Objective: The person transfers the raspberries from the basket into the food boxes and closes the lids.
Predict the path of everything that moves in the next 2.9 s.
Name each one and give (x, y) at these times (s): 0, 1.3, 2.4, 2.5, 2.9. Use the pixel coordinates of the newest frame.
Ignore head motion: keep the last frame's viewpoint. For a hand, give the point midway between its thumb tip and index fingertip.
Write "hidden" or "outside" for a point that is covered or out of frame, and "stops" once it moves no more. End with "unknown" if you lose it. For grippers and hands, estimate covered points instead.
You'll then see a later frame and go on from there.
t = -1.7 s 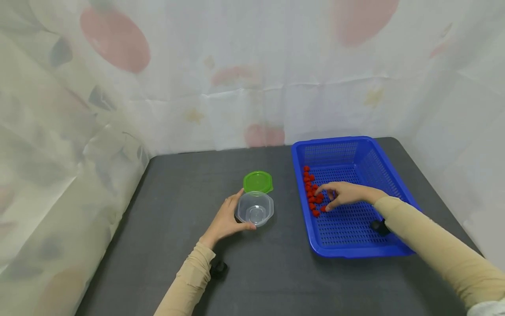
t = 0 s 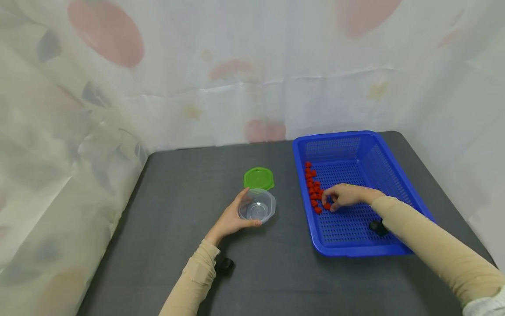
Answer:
red raspberry: (327, 206) (326, 201) (318, 190) (314, 186) (290, 182)
right hand: (323, 209) (322, 204) (313, 191) (309, 189) (285, 186)

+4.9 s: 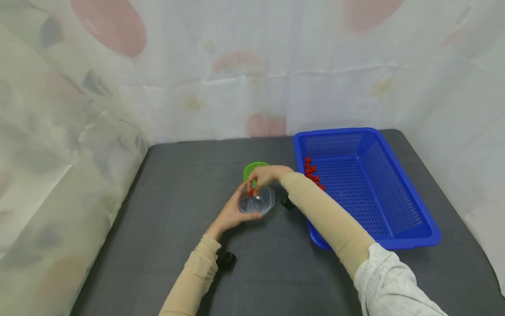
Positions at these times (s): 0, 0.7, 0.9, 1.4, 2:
red raspberry: (252, 192) (248, 207) stops
right hand: (245, 195) (246, 195) (247, 196) (250, 190) (278, 181)

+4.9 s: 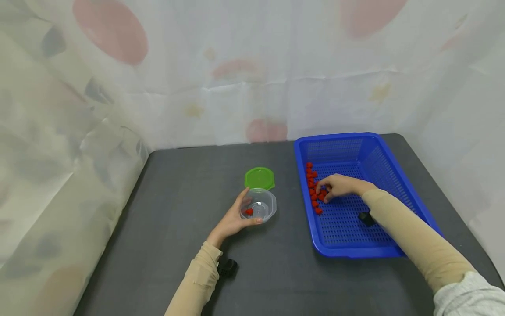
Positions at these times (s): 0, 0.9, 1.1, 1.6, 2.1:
red raspberry: (321, 197) (321, 192) (319, 188) (316, 180) (300, 173)
right hand: (316, 199) (316, 195) (316, 190) (311, 182) (295, 175)

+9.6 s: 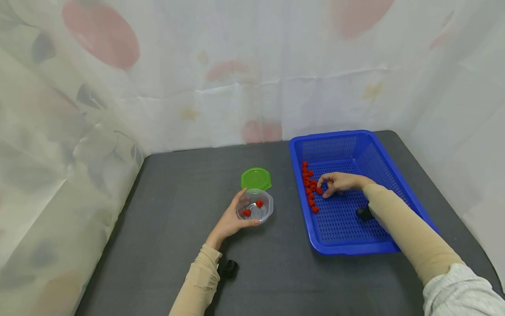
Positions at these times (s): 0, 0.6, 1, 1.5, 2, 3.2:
red raspberry: (320, 190) (319, 191) (318, 192) (320, 192) (321, 189) (309, 177)
right hand: (317, 193) (316, 193) (316, 193) (317, 193) (317, 191) (305, 177)

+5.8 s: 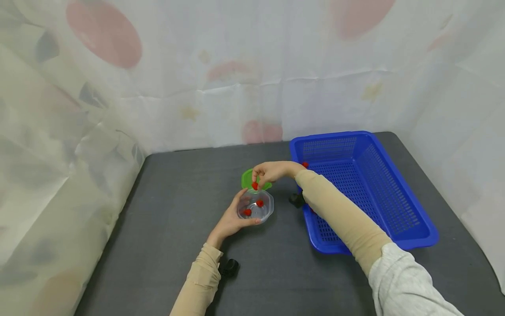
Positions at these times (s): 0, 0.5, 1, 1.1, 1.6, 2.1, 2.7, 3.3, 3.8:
red raspberry: (255, 185) (251, 193) (250, 197) (250, 198) (250, 198) (250, 198) (251, 205) stops
right hand: (250, 186) (247, 194) (246, 198) (246, 198) (245, 199) (246, 199) (246, 200) (246, 193) (251, 182)

